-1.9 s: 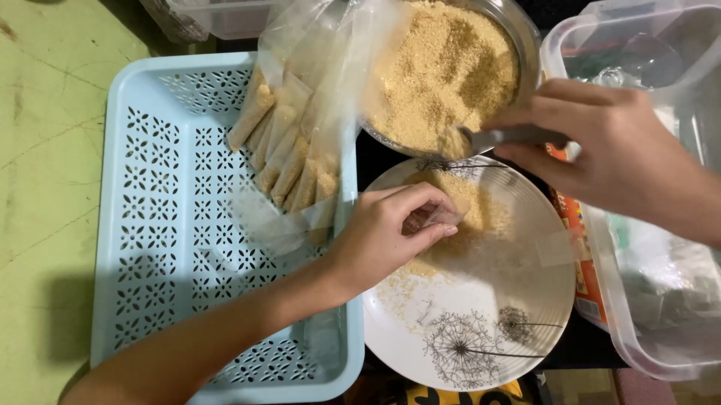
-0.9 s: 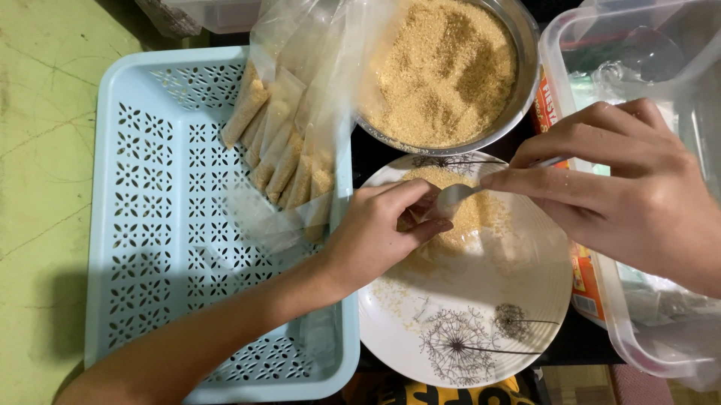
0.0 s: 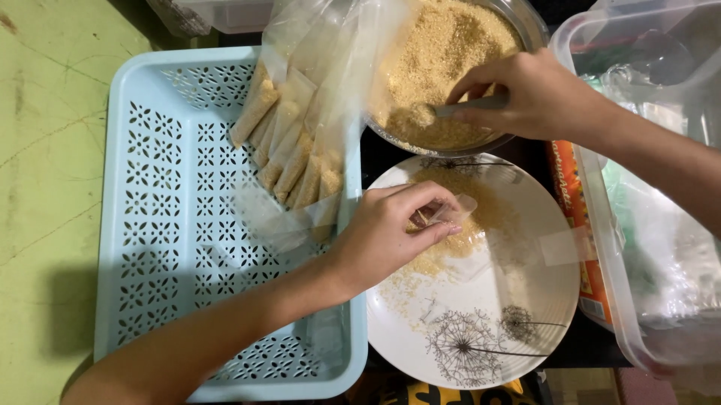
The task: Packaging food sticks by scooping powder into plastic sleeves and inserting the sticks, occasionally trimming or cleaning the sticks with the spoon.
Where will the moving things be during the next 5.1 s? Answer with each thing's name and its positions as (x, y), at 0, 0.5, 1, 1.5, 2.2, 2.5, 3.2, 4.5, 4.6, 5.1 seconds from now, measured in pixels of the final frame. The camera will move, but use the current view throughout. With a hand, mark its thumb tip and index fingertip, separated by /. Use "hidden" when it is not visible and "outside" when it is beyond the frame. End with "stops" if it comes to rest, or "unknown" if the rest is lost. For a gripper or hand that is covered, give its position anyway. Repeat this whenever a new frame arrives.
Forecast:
small gray measuring spoon: (456, 109) (516, 173) (509, 180) (505, 180) (448, 109) (475, 119) (509, 187) (455, 116) (468, 127) (517, 176)
right hand: (452, 119)/(454, 107) (525, 185)/(504, 161) (515, 176)/(508, 168) (516, 170)/(516, 173) (432, 116)/(431, 106) (484, 128)/(477, 115) (515, 188)/(512, 175) (451, 123)/(443, 115) (468, 138)/(456, 128) (523, 183)/(506, 161)

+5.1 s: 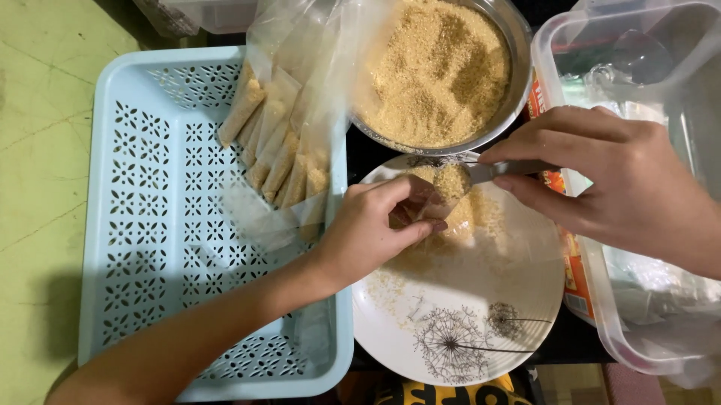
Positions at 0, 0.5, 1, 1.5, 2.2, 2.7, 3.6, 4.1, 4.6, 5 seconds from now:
small gray measuring spoon: (493, 171) (484, 180) (447, 104) (460, 122) (487, 181) (476, 124) (453, 125) stops
narrow clear plastic sleeve: (429, 210) (428, 209) (433, 215) (429, 210) (430, 206) (430, 207) (428, 200) (436, 224) (436, 214) (435, 202)
left hand: (442, 227)/(439, 202) (448, 232)/(432, 212) (447, 235)/(441, 210) (447, 227)/(441, 207) (448, 230)/(442, 195) (444, 229)/(438, 203) (434, 221)/(444, 173) (448, 257)/(462, 198) (449, 231)/(434, 231) (447, 233)/(451, 207)
right hand: (502, 179)/(485, 157) (504, 162)/(481, 170) (463, 91)/(444, 89) (466, 130)/(451, 111) (498, 171)/(484, 165) (515, 119)/(491, 118) (454, 207)/(437, 198) (457, 223)/(455, 212) (467, 209)/(462, 193) (461, 196)/(454, 177)

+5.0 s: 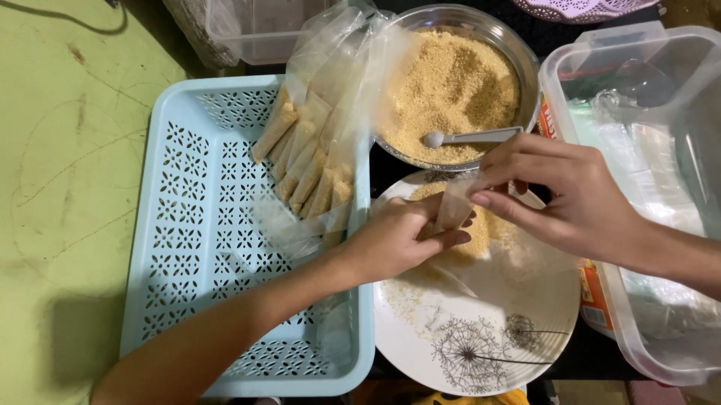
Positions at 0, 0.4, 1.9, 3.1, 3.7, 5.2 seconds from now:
narrow clear plastic sleeve: (453, 210) (468, 204) (475, 207) (356, 118) (308, 123) (291, 147)
left hand: (464, 240)/(467, 217) (460, 238)/(457, 235) (469, 255)/(449, 248) (463, 255)/(465, 248) (457, 255)/(460, 248) (358, 130)/(381, 119)
right hand: (478, 202)/(470, 186) (528, 165)/(518, 143) (485, 157)/(465, 181) (364, 64)/(359, 93) (332, 112)/(358, 114) (388, 211)/(378, 196)

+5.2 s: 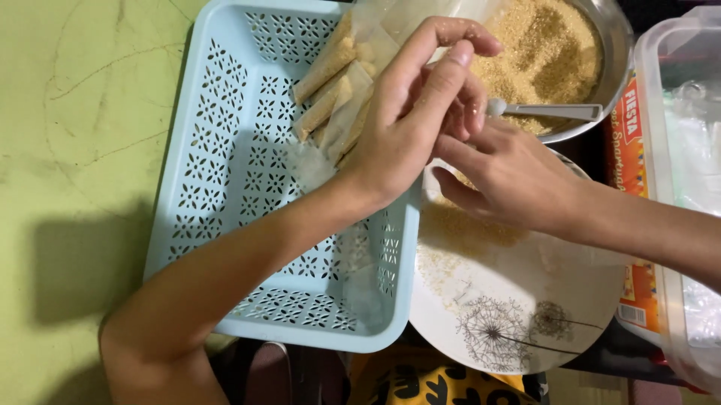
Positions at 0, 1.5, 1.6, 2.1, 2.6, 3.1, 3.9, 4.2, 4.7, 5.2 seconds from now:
narrow clear plastic sleeve: hidden (497, 219) (493, 214) (488, 217) (493, 219) (516, 208) (518, 212) (514, 211) (515, 205) (513, 195)
left hand: (468, 56)/(493, 49) (508, 204)/(538, 155) (497, 195)/(526, 149) (525, 193)/(530, 172) (525, 192)/(524, 169) (521, 179)/(518, 136) (512, 186)/(526, 135) (514, 196)/(523, 145) (512, 194)/(527, 147) (508, 168)/(521, 143)
right hand: (442, 170)/(435, 152) (528, 176)/(527, 154) (521, 192)/(536, 145) (534, 166)/(550, 135) (535, 158)/(557, 128) (524, 166)/(546, 124) (513, 183)/(531, 152) (519, 177)/(530, 156) (521, 175)/(533, 148) (549, 172)/(560, 130)

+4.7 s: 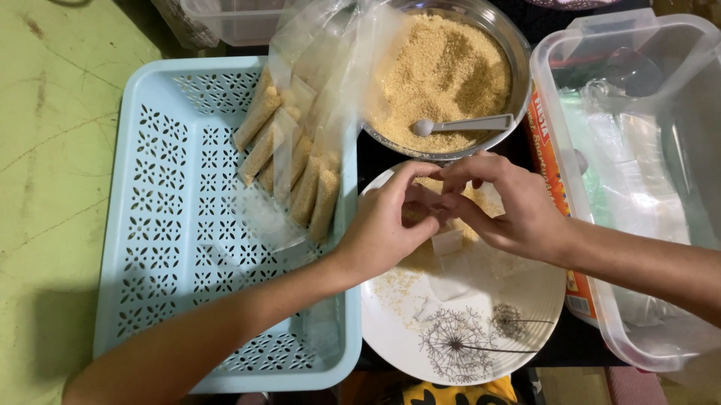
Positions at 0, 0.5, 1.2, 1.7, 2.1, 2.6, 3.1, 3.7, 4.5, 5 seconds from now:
narrow clear plastic sleeve: (445, 227) (439, 218) (449, 226) (439, 205) (436, 215) (426, 205) (438, 235) (436, 238) (436, 225) (452, 237)
left hand: (441, 217)/(446, 171) (431, 194)/(437, 170) (460, 278)/(471, 284) (440, 211)/(443, 184) (432, 187)/(438, 171) (410, 167)/(423, 168) (447, 224)/(440, 226) (444, 229)/(448, 217) (437, 197)/(433, 190) (450, 236)/(450, 230)
right hand: (447, 198)/(447, 173) (468, 192)/(470, 153) (460, 189)/(420, 159) (452, 186)/(424, 147) (445, 214)/(416, 188) (439, 217)/(415, 206) (442, 214)/(446, 184) (447, 209)/(450, 187) (437, 229)/(415, 195) (470, 139)/(463, 130)

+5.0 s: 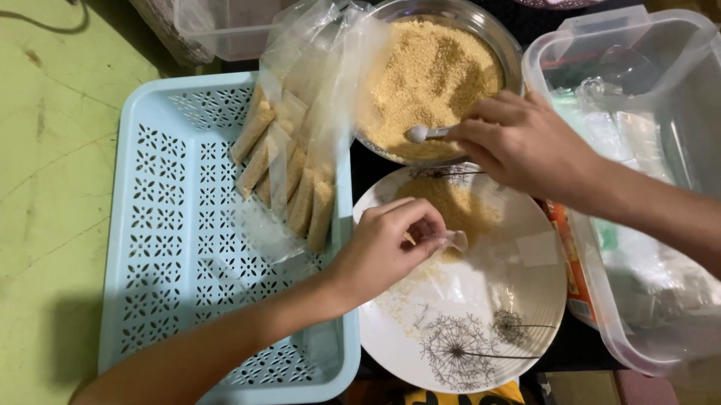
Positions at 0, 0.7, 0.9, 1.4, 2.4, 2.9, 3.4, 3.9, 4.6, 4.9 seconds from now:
small gray measuring spoon: (448, 133) (425, 84) (426, 48) (478, 41) (453, 92) (452, 99) (452, 115) (454, 128) (471, 168) (471, 175)
narrow clear plastic sleeve: (446, 243) (438, 248) (438, 249) (438, 254) (439, 253) (442, 251) (441, 243) (442, 238) (436, 237) (434, 229)
left hand: (444, 242)/(443, 235) (446, 243)/(445, 236) (444, 242)/(443, 236) (445, 244)/(444, 239) (446, 247)/(442, 239) (446, 241)/(447, 235) (446, 233)/(445, 228) (443, 231)/(443, 227) (445, 230)/(440, 226) (443, 225)/(441, 218)
right hand: (463, 143)/(455, 134) (435, 75)/(452, 81) (441, 53)/(440, 42) (485, 33)/(508, 38) (469, 59)/(461, 82) (438, 106)/(466, 82) (448, 120)/(455, 110) (456, 136)/(457, 123) (483, 181)/(468, 156) (478, 187)/(467, 163)

